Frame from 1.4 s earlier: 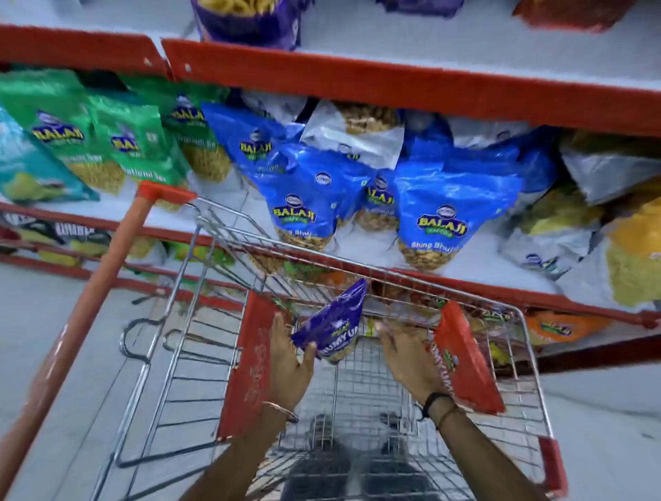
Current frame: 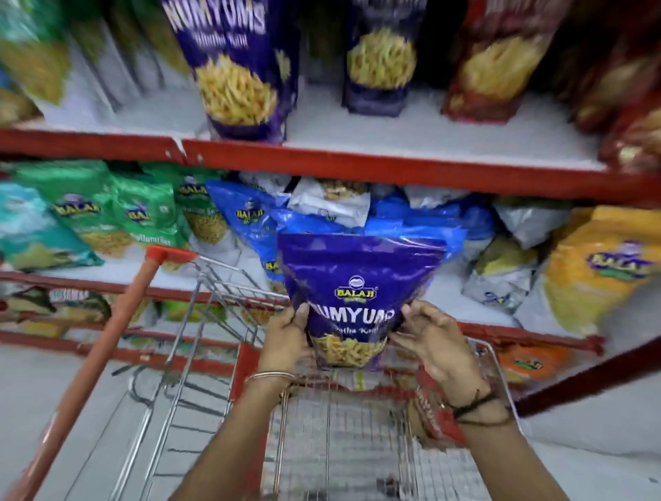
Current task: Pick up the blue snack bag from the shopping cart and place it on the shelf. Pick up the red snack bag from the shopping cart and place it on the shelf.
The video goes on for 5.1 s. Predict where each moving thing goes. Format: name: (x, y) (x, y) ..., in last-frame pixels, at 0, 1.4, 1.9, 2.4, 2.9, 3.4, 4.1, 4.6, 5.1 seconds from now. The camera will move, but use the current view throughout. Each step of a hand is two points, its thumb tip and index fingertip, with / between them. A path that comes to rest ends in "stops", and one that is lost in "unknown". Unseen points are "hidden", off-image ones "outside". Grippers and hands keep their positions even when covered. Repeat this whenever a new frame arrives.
purple-blue Numyums snack bag: (354, 302) (396, 36) (391, 45) stops
red Numyums snack bag: (434, 411) (434, 411) (434, 411) (434, 411) (434, 411) (434, 408) (471, 336) outside (603, 17)
left hand: (307, 305)/(314, 314) (343, 54)/(342, 67) (316, 71)/(337, 82) (365, 152)/(377, 141) (412, 369)/(401, 359) (418, 392)/(424, 379) (421, 332)/(428, 318) (545, 132)/(561, 117) (514, 46)/(519, 48)
right hand: (400, 307)/(404, 308) (462, 53)/(432, 72) (481, 71)/(428, 97) (496, 167)/(455, 168) (458, 419)/(484, 395) (453, 446)/(452, 442) (517, 367)/(522, 374) outside (625, 62)/(640, 63)

